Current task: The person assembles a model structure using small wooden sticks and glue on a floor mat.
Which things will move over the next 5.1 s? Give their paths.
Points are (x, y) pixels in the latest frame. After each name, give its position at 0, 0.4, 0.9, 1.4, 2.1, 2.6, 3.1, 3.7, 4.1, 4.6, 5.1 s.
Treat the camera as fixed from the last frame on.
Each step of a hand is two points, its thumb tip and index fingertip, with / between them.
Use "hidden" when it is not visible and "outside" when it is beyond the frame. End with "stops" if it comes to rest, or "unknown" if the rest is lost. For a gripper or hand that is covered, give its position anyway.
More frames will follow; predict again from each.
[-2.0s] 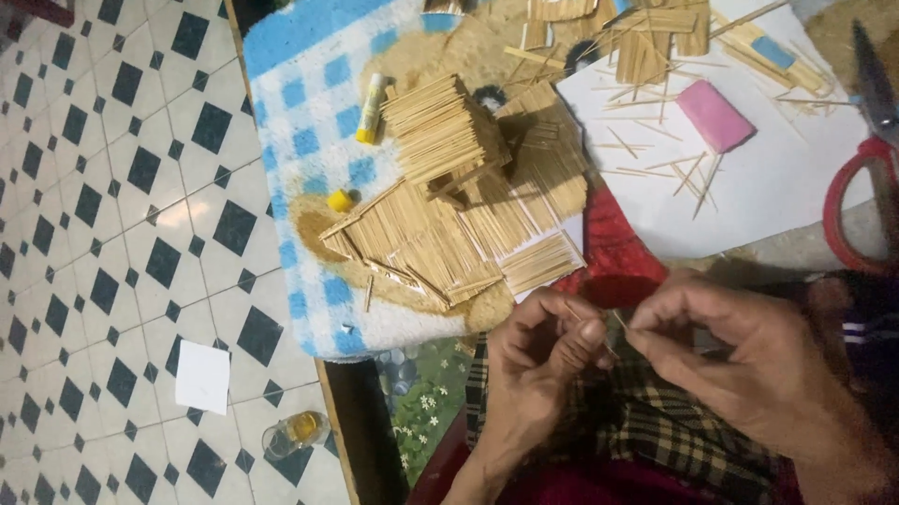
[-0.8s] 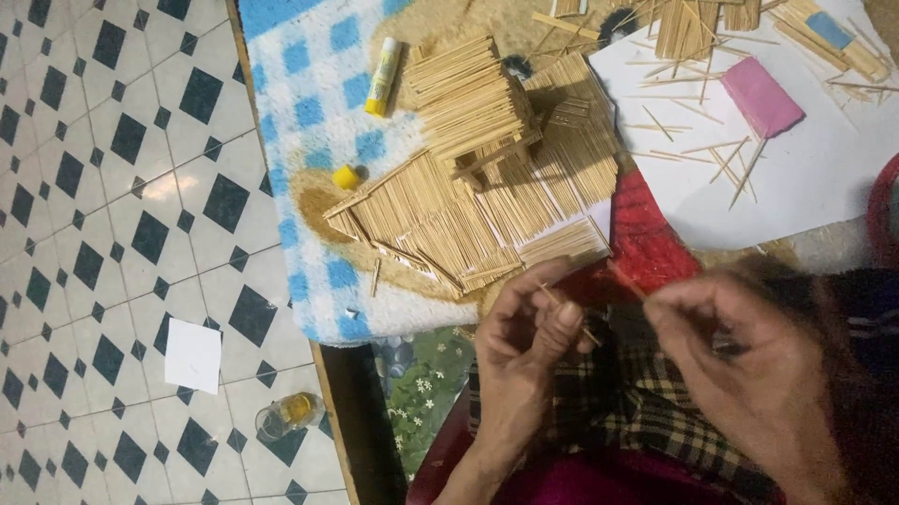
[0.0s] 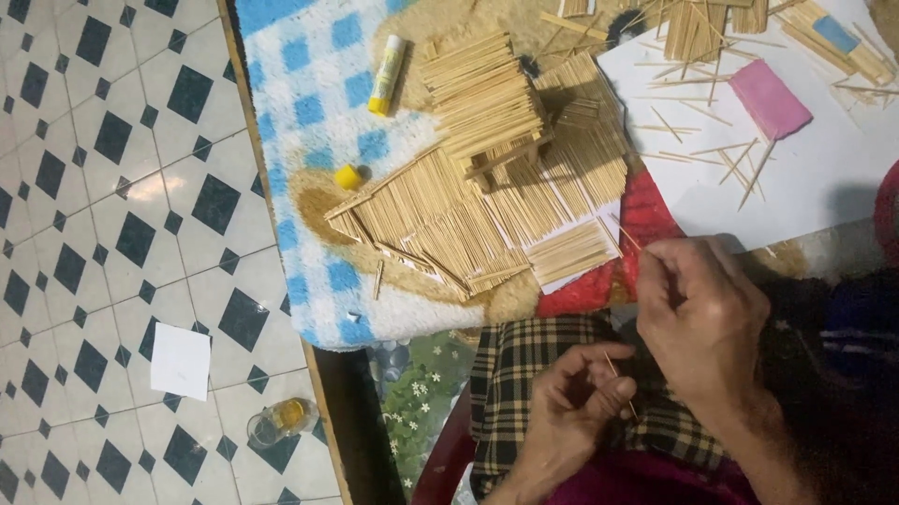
thin wooden toothpick: (620, 383) (619, 381) (620, 380) (619, 380) (631, 299) (642, 230) (639, 229) (640, 228) (638, 241) (641, 237) (637, 232)
right hand: (646, 255)/(653, 252) (644, 256)/(649, 249) (638, 262)/(644, 250) (649, 301)/(650, 279) (642, 370)/(631, 358) (666, 236)/(662, 223) (651, 231)/(645, 222) (649, 234)/(646, 222) (649, 244)/(652, 234) (651, 238)/(649, 229) (647, 230)/(647, 223)

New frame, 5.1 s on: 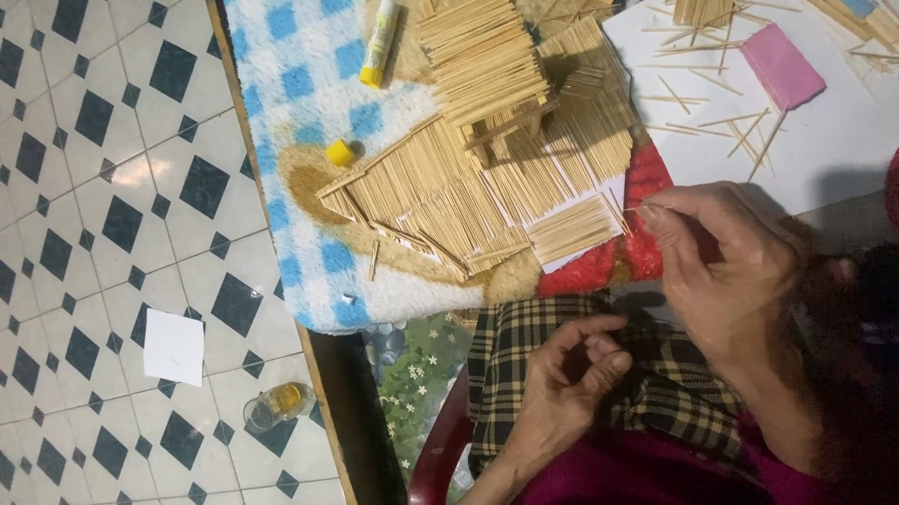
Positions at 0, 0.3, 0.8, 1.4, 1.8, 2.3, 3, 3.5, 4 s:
thin wooden toothpick: (643, 208) (643, 209) (644, 212) (645, 210) (655, 236) (643, 232) (643, 230) (643, 233) (650, 235)
right hand: (654, 205)/(655, 198) (653, 209)/(656, 200) (648, 210)/(654, 202) (657, 211)/(656, 201) (659, 236)/(663, 229) (649, 229)/(654, 222) (651, 229)/(652, 220) (649, 231)/(653, 224) (664, 232)/(660, 223)

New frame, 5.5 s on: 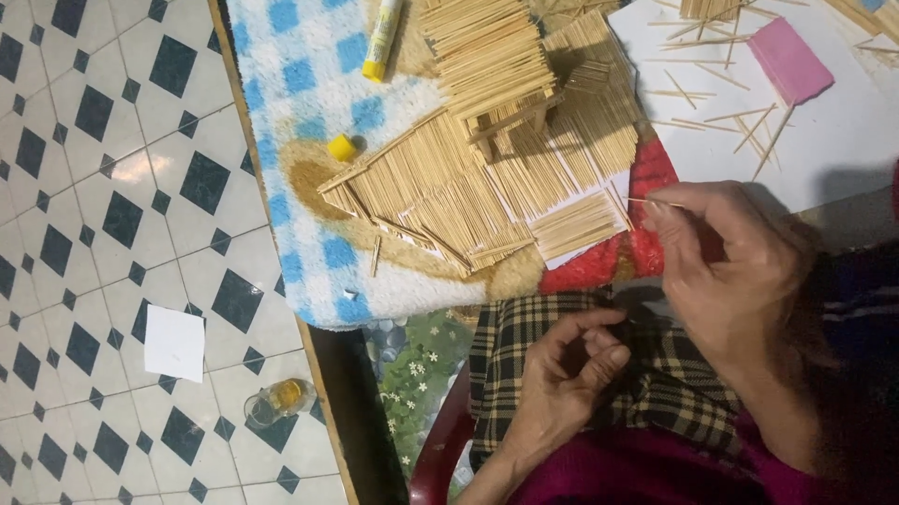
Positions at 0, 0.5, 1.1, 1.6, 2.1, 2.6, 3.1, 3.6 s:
thin wooden toothpick: (650, 201) (656, 201) (651, 213) (664, 205) (643, 320) (650, 341) (656, 338) (629, 326)
left hand: (628, 354)/(622, 321) (627, 353)/(621, 320) (626, 354)/(620, 321) (629, 350)/(623, 318) (604, 346)/(590, 311) (635, 349)/(637, 342) (646, 351)/(639, 360) (630, 336)/(618, 338)
right hand: (658, 202)/(659, 191) (663, 207)/(664, 196) (650, 215)/(658, 203) (684, 210)/(691, 201) (658, 314)/(663, 302) (667, 339)/(669, 323) (782, 80)/(801, 53) outside

